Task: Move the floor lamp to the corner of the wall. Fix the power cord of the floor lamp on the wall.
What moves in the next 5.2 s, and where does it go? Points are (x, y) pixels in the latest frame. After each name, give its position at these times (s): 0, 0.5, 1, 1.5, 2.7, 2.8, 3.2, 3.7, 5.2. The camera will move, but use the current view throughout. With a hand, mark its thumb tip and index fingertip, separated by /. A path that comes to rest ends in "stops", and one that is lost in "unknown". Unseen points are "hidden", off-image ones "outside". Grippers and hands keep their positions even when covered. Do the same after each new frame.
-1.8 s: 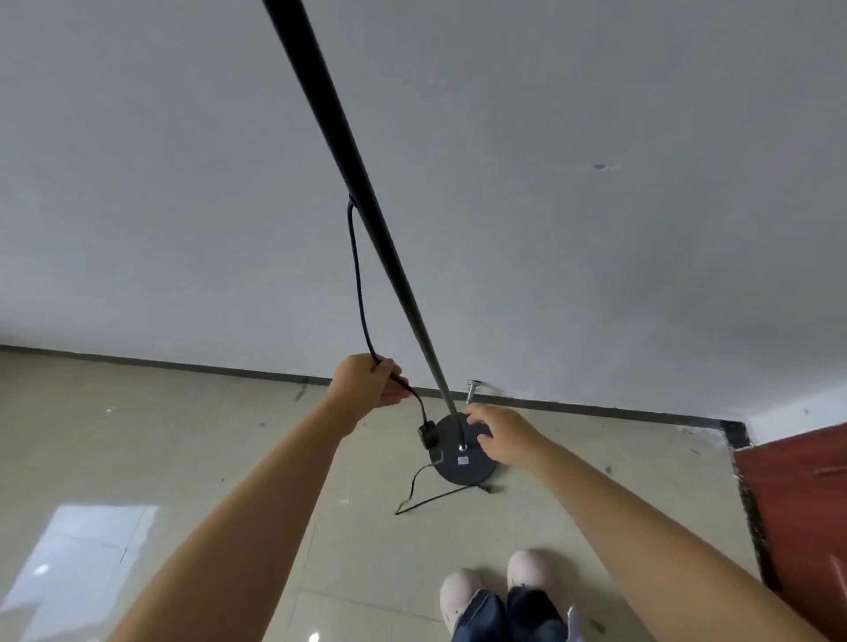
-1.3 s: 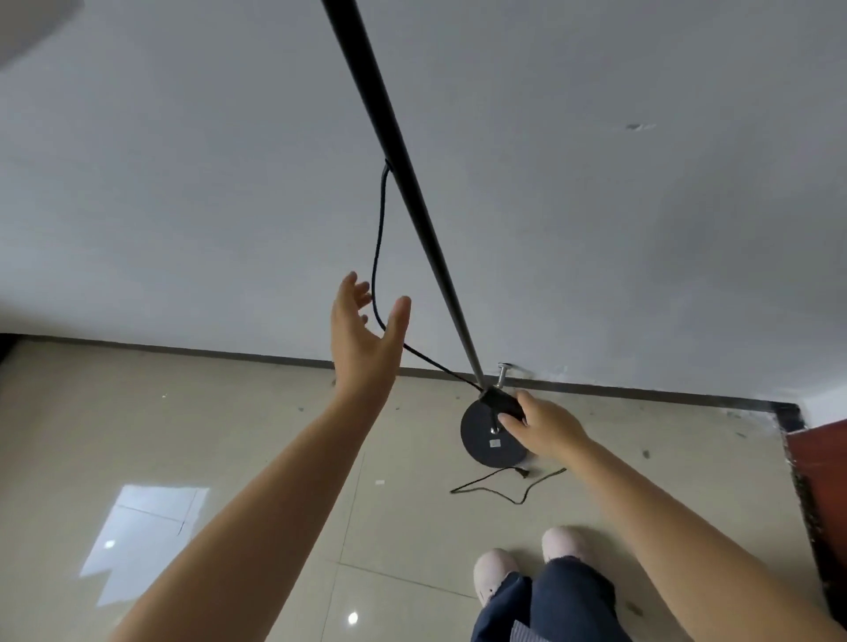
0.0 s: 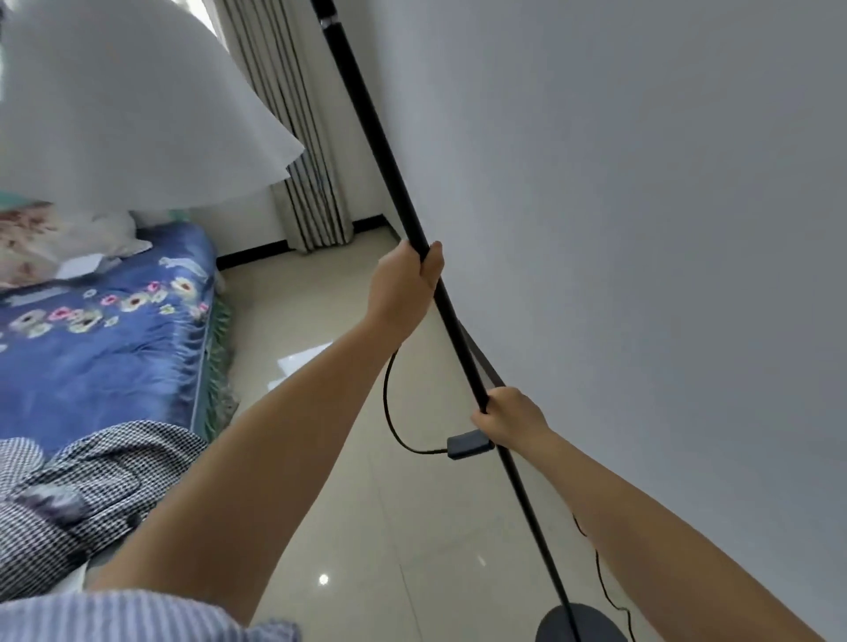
black floor lamp with white shade: (439, 294) (262, 181) (253, 105) (258, 72) (313, 65) (317, 66) (322, 73) (364, 167) (364, 167)
black power cord with inline switch: (468, 445) (324, 310) (292, 197) (285, 140) (334, 105) (336, 98) (338, 99) (339, 106) (340, 128)
left hand: (430, 240)/(423, 270) (269, 154)/(257, 170) (251, 80)/(251, 94) (256, 53)/(254, 63) (316, 49)/(318, 58) (319, 49)/(320, 58) (323, 57)/(322, 65) (325, 86)/(319, 81) (338, 124)/(342, 124)
right hand: (482, 414)/(497, 421) (333, 291)/(333, 285) (298, 186)/(296, 179) (290, 134)/(289, 127) (331, 101)/(337, 104) (336, 97)/(339, 97) (339, 97)/(339, 94) (341, 103)/(342, 108) (341, 131)/(336, 130)

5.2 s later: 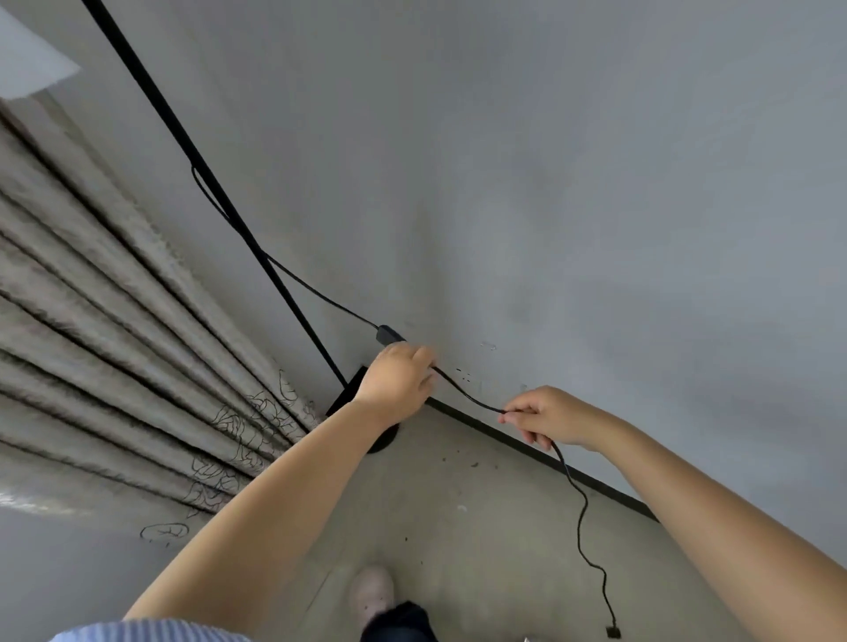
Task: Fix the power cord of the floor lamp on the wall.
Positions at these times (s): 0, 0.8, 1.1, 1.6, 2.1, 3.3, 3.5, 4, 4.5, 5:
black power cord with inline switch: (457, 387) (402, 362) (408, 342) (406, 337) (408, 329) (424, 333) (429, 337) (448, 365) (461, 364) (481, 350)
left hand: (432, 373)/(432, 356) (365, 357)/(368, 363) (385, 351)/(391, 345) (368, 346)/(378, 347) (380, 336)/(387, 346) (387, 326)/(393, 331) (387, 325)/(396, 324) (433, 355)/(436, 354) (452, 355)/(452, 355) (475, 342)/(474, 339)
right hand: (503, 414)/(494, 429) (426, 362)/(424, 364) (419, 339)/(418, 340) (422, 334)/(423, 332) (419, 319)/(423, 319) (443, 334)/(448, 333) (448, 346)/(451, 345) (466, 385)/(457, 397) (480, 378)/(482, 382) (499, 353)/(503, 361)

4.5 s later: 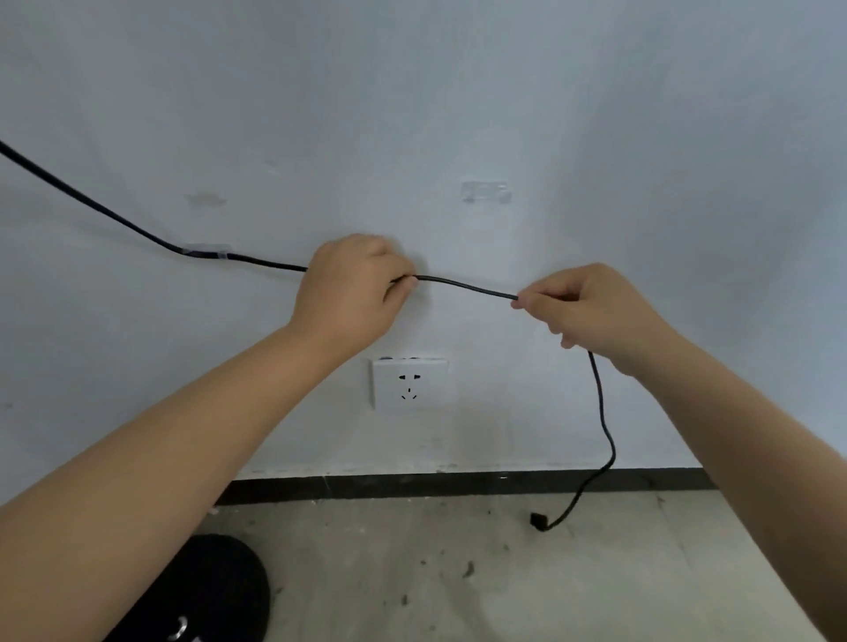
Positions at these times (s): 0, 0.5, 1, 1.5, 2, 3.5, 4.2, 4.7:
black power cord with inline switch: (443, 281) (504, 188) (520, 152) (539, 151) (574, 172) (576, 238) (557, 244) (578, 348)
left hand: (411, 262)/(408, 267) (473, 176)/(460, 184) (472, 180)/(485, 170) (437, 221)/(478, 187) (495, 190)/(514, 179) (593, 279)/(612, 292) (520, 325)/(532, 315) (489, 451)/(486, 430)
right hand: (517, 289)/(520, 308) (583, 140)/(595, 177) (568, 102)/(570, 119) (642, 134)/(617, 138) (656, 190)/(636, 187) (633, 309)/(624, 330) (570, 355)/(552, 354) (554, 380)/(557, 388)

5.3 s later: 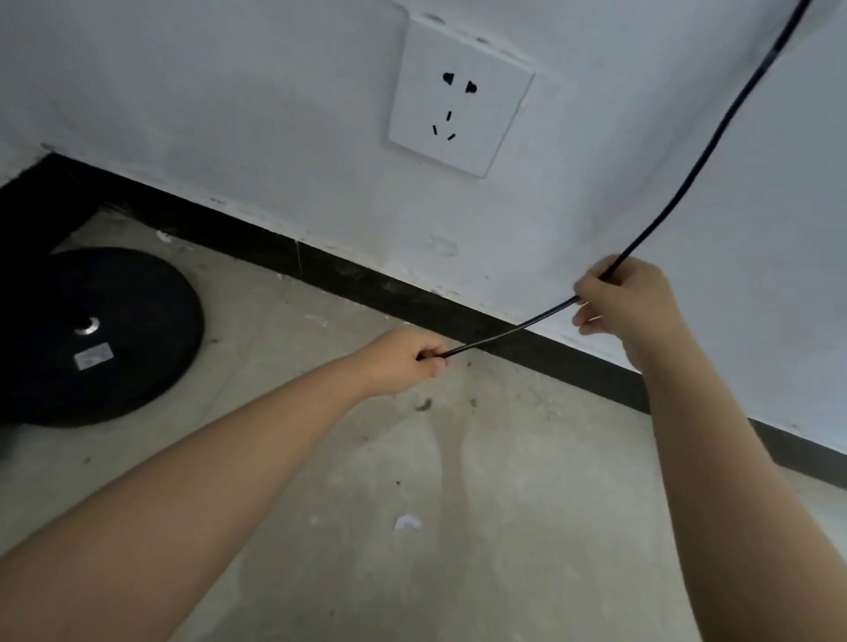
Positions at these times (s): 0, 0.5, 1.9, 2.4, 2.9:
black power cord with inline switch: (662, 216) (548, 215) (573, 211) (562, 207) (559, 225)
left hand: (443, 360)/(446, 369) (384, 271)/(385, 281) (415, 257)/(410, 275) (410, 245)/(407, 258) (391, 269)/(396, 265)
right hand: (580, 282)/(582, 283) (483, 237)/(477, 251) (475, 241)/(476, 248) (473, 241)/(471, 255) (488, 267)/(474, 278)

